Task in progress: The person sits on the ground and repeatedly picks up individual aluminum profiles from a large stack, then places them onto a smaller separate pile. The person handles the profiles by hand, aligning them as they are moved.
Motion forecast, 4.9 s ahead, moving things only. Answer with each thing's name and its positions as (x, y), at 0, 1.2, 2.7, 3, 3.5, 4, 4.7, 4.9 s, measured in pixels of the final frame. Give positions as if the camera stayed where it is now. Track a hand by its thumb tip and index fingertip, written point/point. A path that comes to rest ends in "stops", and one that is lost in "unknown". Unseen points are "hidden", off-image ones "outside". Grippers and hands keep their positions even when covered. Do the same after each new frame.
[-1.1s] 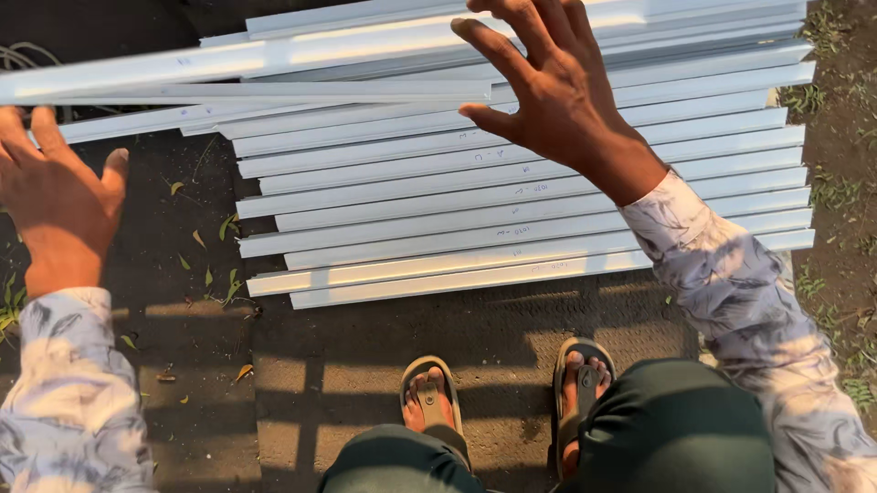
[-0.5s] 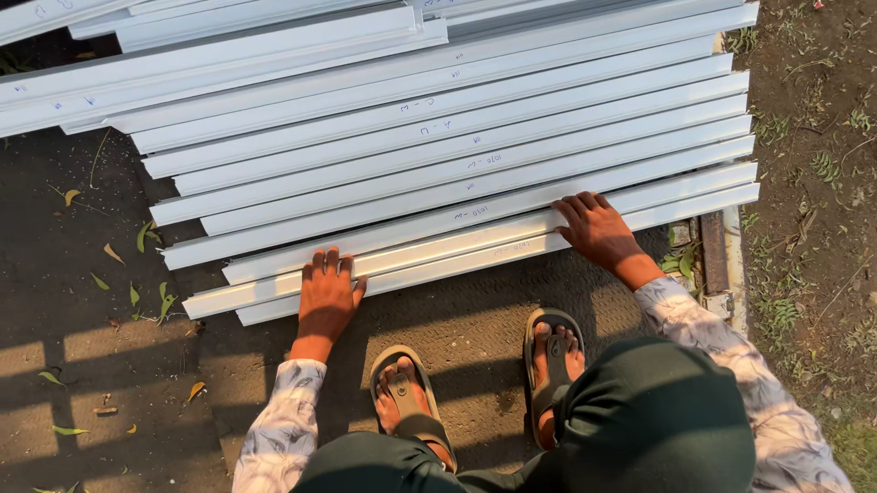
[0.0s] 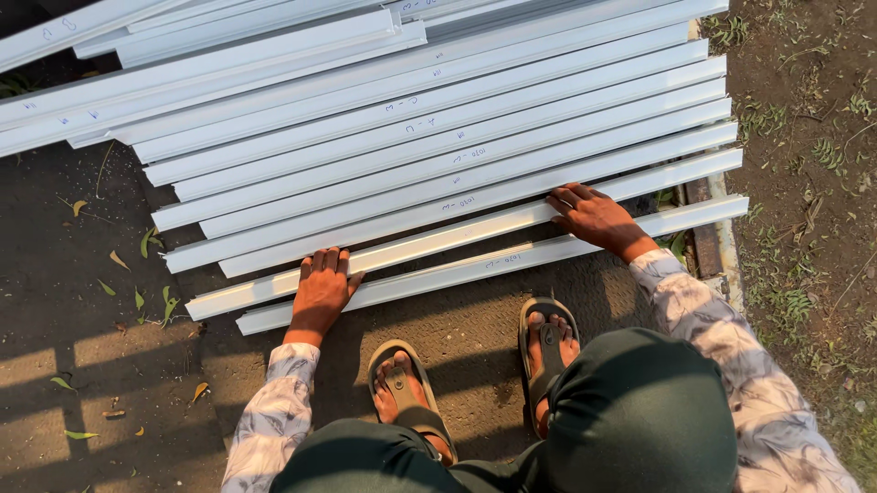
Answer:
pair of white aluminum profiles: (473, 246) (282, 64) (192, 22) stops
pair of white aluminum profiles: (459, 193) (459, 193) (466, 239) (489, 252) (385, 162) (218, 27) hidden hidden
pair of white aluminum profiles: (449, 129) (449, 129) (449, 129) (449, 129) (449, 129) (429, 120) (449, 240) (459, 244)
white aluminum profile: (466, 157) (466, 157) (466, 157) (466, 157) (466, 157) (460, 159) (474, 265) (487, 271)
left hand: (360, 278)/(344, 252) (70, 170)/outside (354, 268)/(344, 236) (371, 299)/(362, 267) (210, 235)/(192, 189) (338, 208)/(317, 168) (365, 308)/(346, 266) (349, 278)/(331, 247)
right hand: (558, 226)/(552, 202) (464, 59)/(450, 9) (579, 214)/(575, 188) (616, 243)/(602, 215) (547, 148)/(540, 102) (496, 147)/(496, 97) (529, 264)/(531, 217) (548, 226)/(547, 199)

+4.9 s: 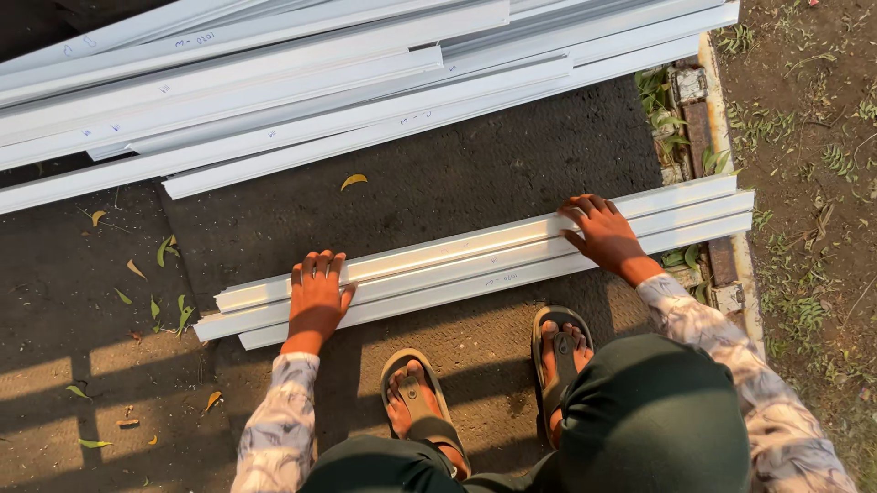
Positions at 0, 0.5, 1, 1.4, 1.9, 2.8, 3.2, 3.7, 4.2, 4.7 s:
pair of white aluminum profiles: (474, 255) (489, 262) (489, 262) (489, 262) (489, 262) (489, 262) (485, 260) (484, 271) (485, 291) (466, 267)
white aluminum profile: (499, 281) (499, 281) (499, 281) (499, 281) (499, 281) (441, 149) outside stops
white aluminum profile: (432, 116) (445, 118) (452, 206) (509, 293) (506, 296) (447, 184) outside stops
left hand: (360, 288)/(342, 257) (347, 183)/(321, 139) (346, 250)/(339, 219) (399, 324)/(394, 291) (377, 329)/(371, 299) (267, 241)/(241, 188) (358, 275)/(347, 244) (361, 299)/(352, 271) (365, 339)/(360, 297) (350, 309)/(348, 270)
right hand: (559, 236)/(559, 209) (531, 128)/(547, 81) (580, 189)/(573, 165) (637, 277)/(634, 251) (616, 279)/(612, 251) (598, 154)/(595, 114) (546, 205)/(543, 180) (557, 256)/(558, 228) (581, 288)/(569, 256) (573, 252)/(554, 218)

